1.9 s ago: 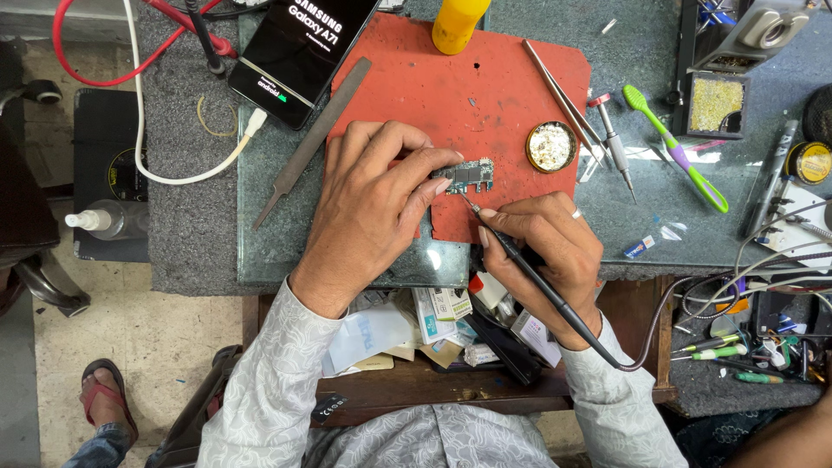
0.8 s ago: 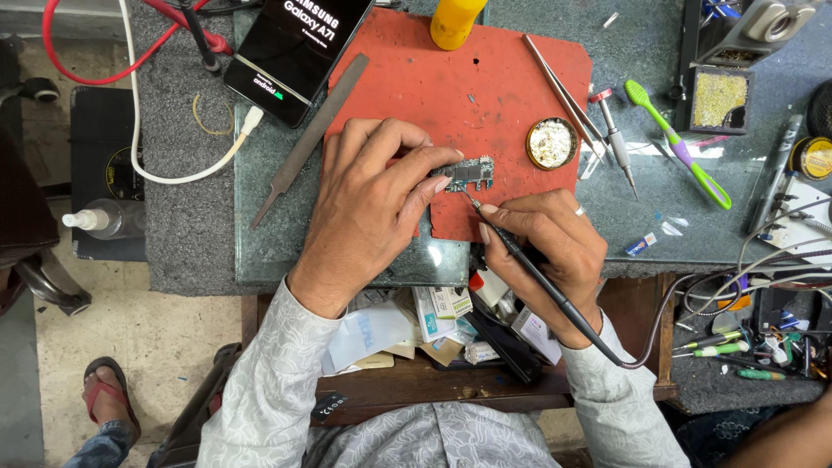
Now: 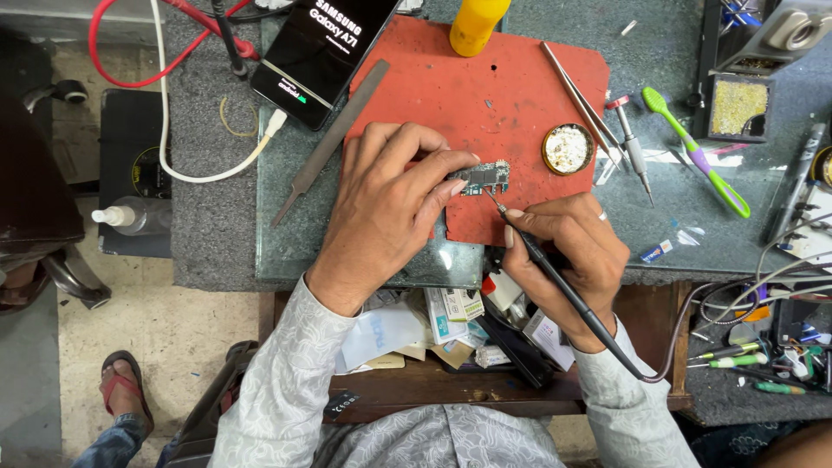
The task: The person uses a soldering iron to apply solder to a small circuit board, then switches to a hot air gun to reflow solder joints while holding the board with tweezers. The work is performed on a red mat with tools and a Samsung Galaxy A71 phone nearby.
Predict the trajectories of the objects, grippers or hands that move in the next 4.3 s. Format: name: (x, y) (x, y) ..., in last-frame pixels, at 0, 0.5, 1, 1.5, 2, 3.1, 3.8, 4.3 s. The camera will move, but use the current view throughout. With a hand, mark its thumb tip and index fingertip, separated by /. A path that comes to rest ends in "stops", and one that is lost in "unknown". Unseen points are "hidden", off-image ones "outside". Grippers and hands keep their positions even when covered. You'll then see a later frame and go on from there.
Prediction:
right hand: (510, 231)/(517, 216) (514, 230)/(524, 217) (514, 230)/(521, 217) (511, 231)/(519, 219) (521, 223)/(530, 217) (519, 222)/(532, 224) stops

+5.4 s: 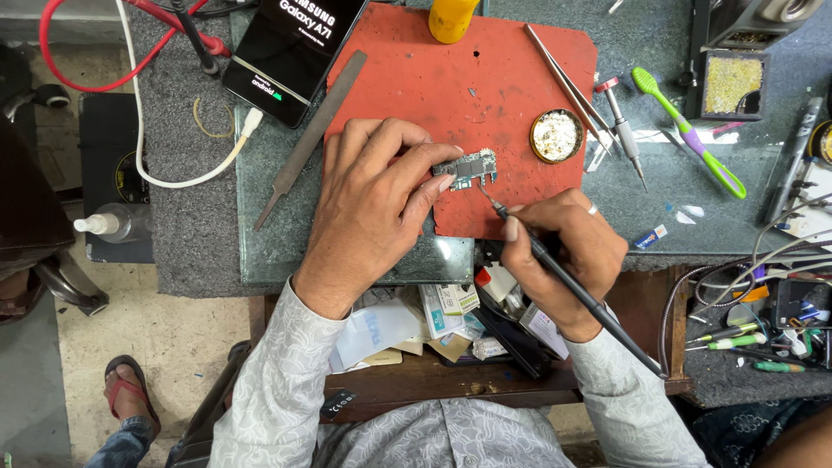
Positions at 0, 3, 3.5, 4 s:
black soldering iron: (569, 282) outside stops

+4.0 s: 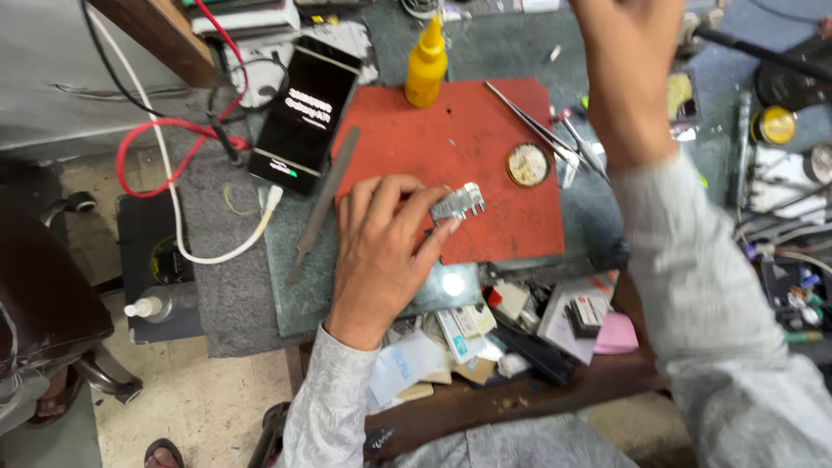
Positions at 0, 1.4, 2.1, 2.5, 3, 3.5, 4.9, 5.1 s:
black soldering iron: (754, 51) (564, 246) (547, 247) (556, 253) (561, 257) (576, 269) (596, 236) (591, 240)
right hand: outside (529, 203)/(530, 185) (507, 213)/(521, 203) (514, 209)/(529, 210) (518, 212)/(532, 211) (530, 217)/(536, 205) (554, 187)/(557, 182) (546, 193)/(552, 181)

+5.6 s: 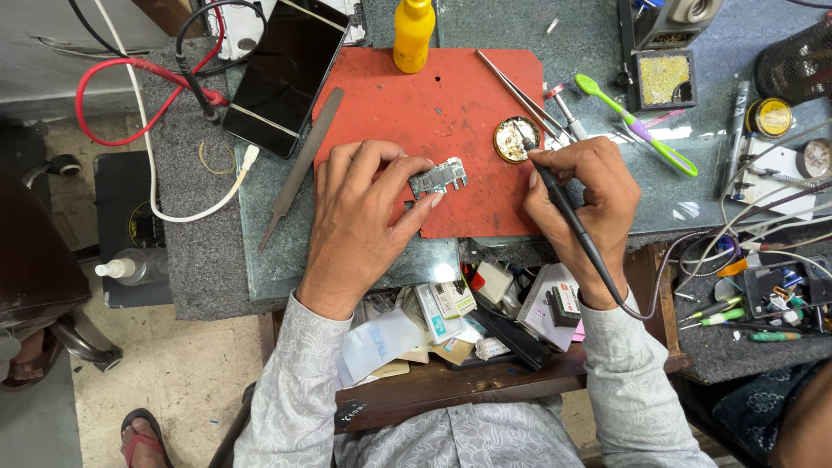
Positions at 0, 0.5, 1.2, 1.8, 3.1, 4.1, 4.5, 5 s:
black soldering iron: (568, 216) (570, 213) (534, 250) (517, 260) (511, 262) (571, 226) (562, 228) (561, 228)
right hand: (534, 177)/(539, 157) (539, 173)/(544, 158) (497, 208)/(502, 193) (477, 222)/(482, 209) (470, 225)/(473, 209) (535, 178)/(544, 172) (522, 173)/(531, 165) (521, 174)/(529, 169)

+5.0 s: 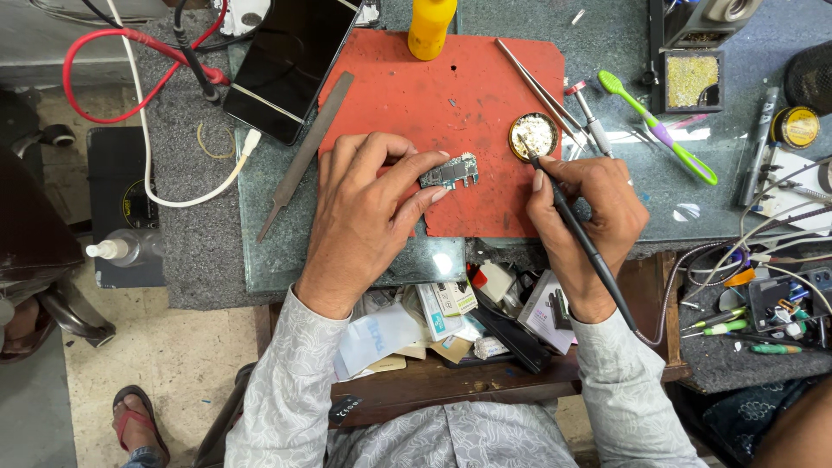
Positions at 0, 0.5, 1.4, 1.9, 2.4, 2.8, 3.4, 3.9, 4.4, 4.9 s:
black soldering iron: (578, 235) (579, 238) (518, 277) stops
right hand: (539, 175)/(549, 170) (541, 178)/(551, 174) (480, 228)/(489, 216) (480, 229)/(488, 217) (479, 228)/(487, 216) (479, 229)/(488, 217) (482, 231)/(487, 222) stops

